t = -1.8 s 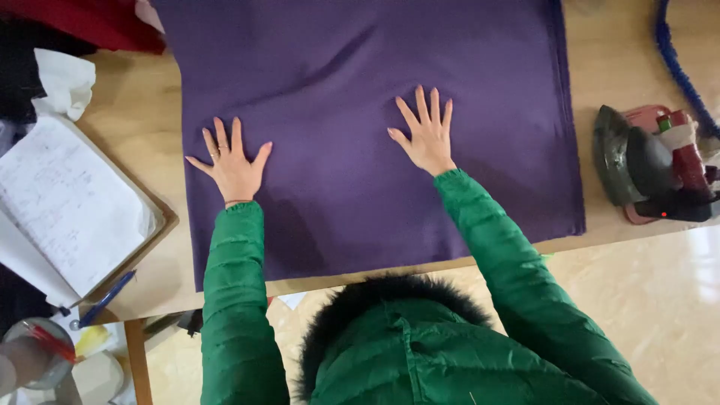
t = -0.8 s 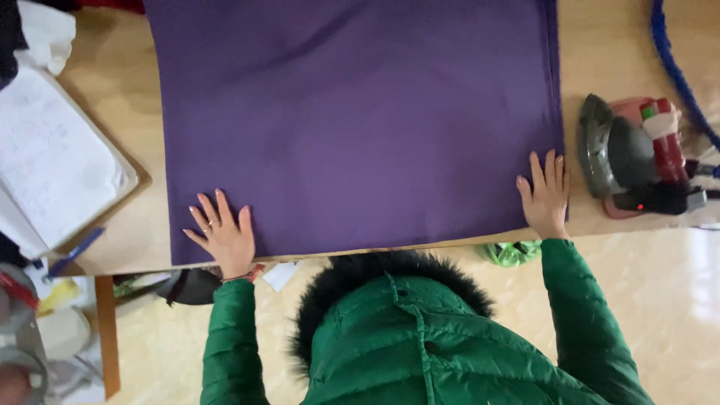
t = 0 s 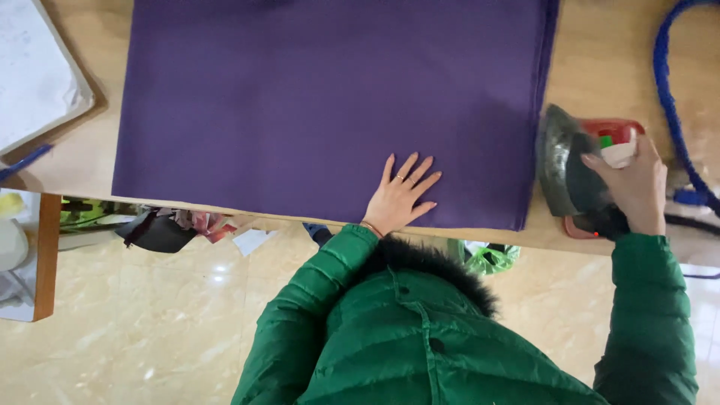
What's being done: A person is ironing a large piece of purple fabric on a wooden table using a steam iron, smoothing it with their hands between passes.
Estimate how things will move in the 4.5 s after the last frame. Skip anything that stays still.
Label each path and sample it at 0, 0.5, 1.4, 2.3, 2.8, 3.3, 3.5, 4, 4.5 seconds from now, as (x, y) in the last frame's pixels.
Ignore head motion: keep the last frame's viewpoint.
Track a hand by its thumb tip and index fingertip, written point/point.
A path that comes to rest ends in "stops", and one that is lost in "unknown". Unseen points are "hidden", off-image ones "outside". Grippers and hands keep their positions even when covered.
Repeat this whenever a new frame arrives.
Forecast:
steam iron with red handle: (591, 171) (485, 145) (466, 170) (459, 174) (456, 176) stops
blue wrapped iron hose: (668, 101) (681, 101) (647, 99) (624, 109) (584, 87) (541, 62) (596, 108) (589, 64) (454, 42)
left hand: (436, 203)/(440, 174) (436, 212)/(438, 201) (455, 247)/(454, 239) (451, 178)/(436, 150) stops
right hand: (587, 156)/(621, 152) (460, 134)/(490, 120) (431, 172)/(454, 154) (629, 131)/(657, 120) unknown

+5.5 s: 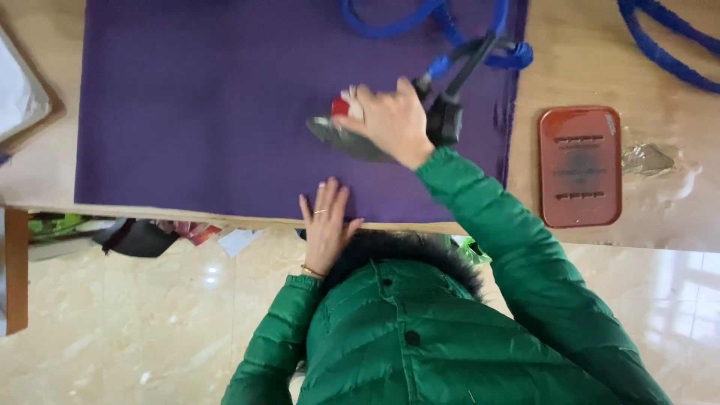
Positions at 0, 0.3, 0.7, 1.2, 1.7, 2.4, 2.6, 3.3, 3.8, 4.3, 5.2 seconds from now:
steam iron with red handle: (380, 126) (369, 73) (372, 140) (338, 132) (320, 132) (295, 131) (300, 93) (261, 189) (201, 68) (174, 125) (147, 122)
blue wrapped iron hose: (450, 23) (494, 40) (444, 24) (424, 21) (410, 31) (391, 45) (402, 22) (348, 52) outside outside outside
left hand: (362, 219)/(344, 190) (383, 235)/(377, 200) (374, 233)/(377, 222) (332, 228)/(323, 197) (310, 232)/(313, 214) (250, 189)/(232, 159) (205, 149)/(177, 123) (144, 150)/(106, 134) (121, 161)/(88, 155) (106, 171)/(83, 160) (88, 174)/(84, 163)
right hand: (333, 120)/(363, 104) (316, 63)/(346, 30) (330, 146)/(358, 120) (291, 127)/(325, 107) unknown

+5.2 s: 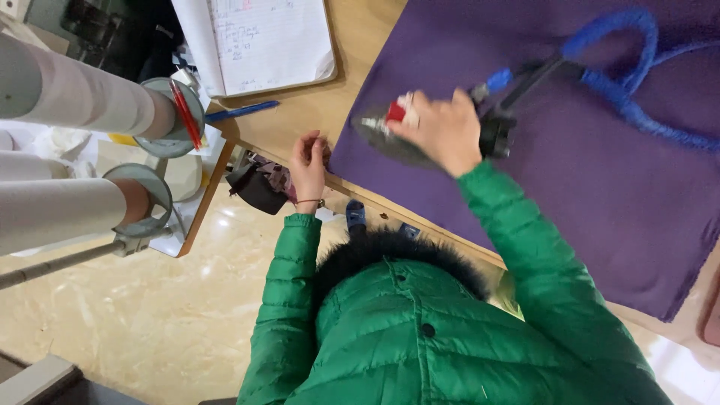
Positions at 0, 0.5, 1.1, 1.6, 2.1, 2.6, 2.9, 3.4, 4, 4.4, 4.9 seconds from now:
steam iron with red handle: (430, 130) (419, 161) (479, 45) (469, 91) (484, 146) (500, 204) (538, 153) (567, 86) (563, 94) (527, 205) (563, 133)
blue wrapped iron hose: (619, 73) (608, 98) (651, 96) (652, 102) (679, 133) (709, 169) outside outside outside outside outside
left hand: (318, 143)/(319, 132) (315, 142)/(314, 131) (394, 166)/(386, 147) (412, 165)/(397, 127) (410, 160)/(395, 126) (399, 158)/(385, 129) (398, 156)/(384, 129) (404, 154)/(388, 122) (427, 155)/(414, 121) (428, 145)/(417, 112) (432, 144)/(422, 111)
right hand: (387, 130)/(417, 105) (374, 159)/(409, 143) (443, 8)/(480, 3) (435, 46)/(479, 50) unknown

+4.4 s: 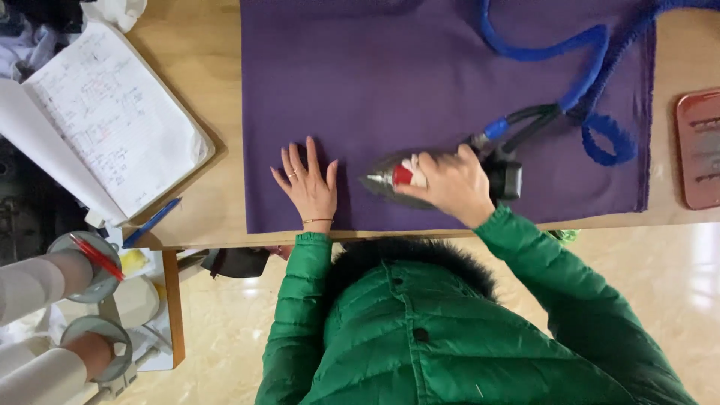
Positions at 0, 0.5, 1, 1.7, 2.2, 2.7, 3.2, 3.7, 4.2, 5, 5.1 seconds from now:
steam iron with red handle: (439, 180) (440, 95) (441, 83) (444, 131) (513, 164) (541, 180) (566, 194) (616, 143) (632, 94) (584, 165) (584, 170)
blue wrapped iron hose: (594, 79) (627, 61) (626, 57) (626, 85) (670, 75) (659, 86) (651, 95) (619, 65) outside (701, 102) (698, 96)
left hand: (336, 163)/(310, 140) (339, 162)/(313, 137) (339, 161)/(313, 137) (338, 160)/(312, 136) (366, 165)/(339, 139) (381, 165)/(360, 139) (386, 159)/(357, 136) (393, 162)/(367, 137) (394, 162)/(368, 137) (381, 175)/(365, 143) (386, 178)/(369, 146)
right hand: (397, 187)/(427, 166) (393, 82)/(428, 63) (394, 68)/(430, 52) (404, 127)/(433, 106) (475, 167)/(512, 150) unknown

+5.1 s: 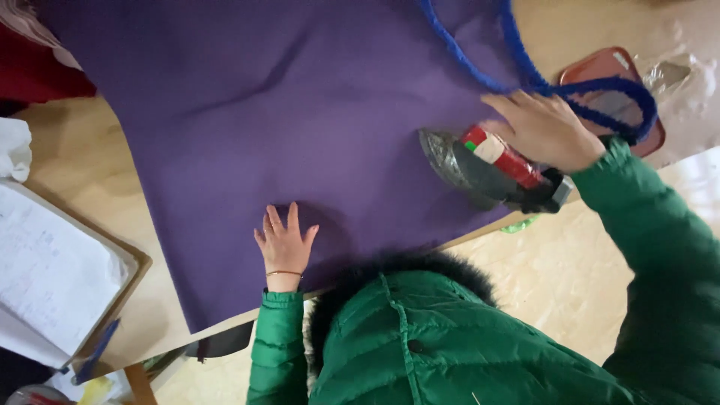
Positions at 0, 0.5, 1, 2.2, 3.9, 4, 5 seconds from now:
steam iron with red handle: (495, 169) (495, 169) (495, 169) (521, 111) hidden (511, 105) (493, 156)
blue wrapped iron hose: (551, 88) outside (582, 67) (616, 91) hidden hidden (617, 82)
left hand: (318, 229)/(292, 205) (365, 127)/(356, 104) (341, 79)/(322, 56) (382, 194)/(364, 162) (421, 247)/(433, 232) (421, 248)/(432, 234) (414, 212)/(401, 190)
right hand: (485, 126)/(486, 100) outside (413, 5)/outside (519, 56)/(555, 55) unknown

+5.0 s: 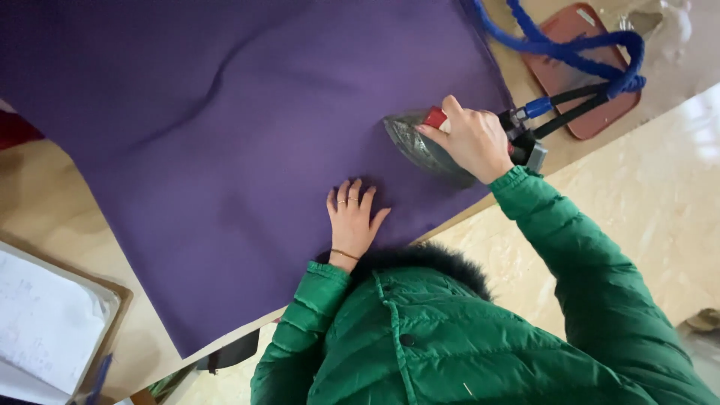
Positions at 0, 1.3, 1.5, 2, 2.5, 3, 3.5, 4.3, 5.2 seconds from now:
steam iron with red handle: (459, 144) (488, 82) (492, 74) (496, 96) (496, 103) (463, 187) (393, 144) (350, 37) (352, 37)
blue wrapped iron hose: (574, 52) (620, 43) (626, 42) (608, 50) (552, 42) (564, 50) (525, 27) outside outside
left hand: (389, 210)/(373, 189) (335, 179)/(315, 156) (334, 178)/(313, 155) (335, 177)/(311, 153) (337, 176)/(309, 151) (307, 200)/(273, 178) stops

